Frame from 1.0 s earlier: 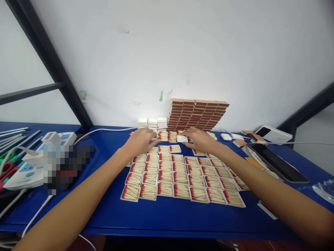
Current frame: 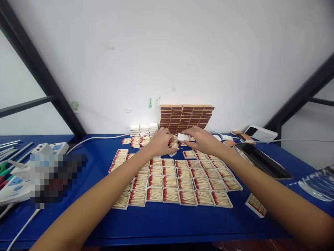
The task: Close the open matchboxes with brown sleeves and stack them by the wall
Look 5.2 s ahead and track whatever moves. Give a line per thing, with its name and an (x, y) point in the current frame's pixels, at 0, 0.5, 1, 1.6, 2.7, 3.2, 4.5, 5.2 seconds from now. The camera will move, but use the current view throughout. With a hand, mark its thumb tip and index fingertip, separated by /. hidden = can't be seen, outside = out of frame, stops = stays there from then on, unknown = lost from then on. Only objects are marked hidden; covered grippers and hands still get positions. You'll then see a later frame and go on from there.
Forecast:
empty white matchbox tray: (183, 137) (178, 137) (159, 128) (157, 127) (139, 125) hidden hidden hidden
left hand: (176, 150)/(172, 143) (172, 154)/(169, 149) (155, 127)/(155, 128) (157, 126)/(155, 128) (143, 124)/(143, 122) (144, 137)/(143, 135) (145, 138)/(144, 133) (143, 136)/(147, 128)
right hand: (183, 141)/(180, 135) (177, 141)/(174, 135) (163, 131)/(157, 127) (161, 127)/(155, 128) (173, 148)/(176, 150) (172, 150)/(170, 153) (171, 149)/(175, 151) (174, 149)/(176, 152)

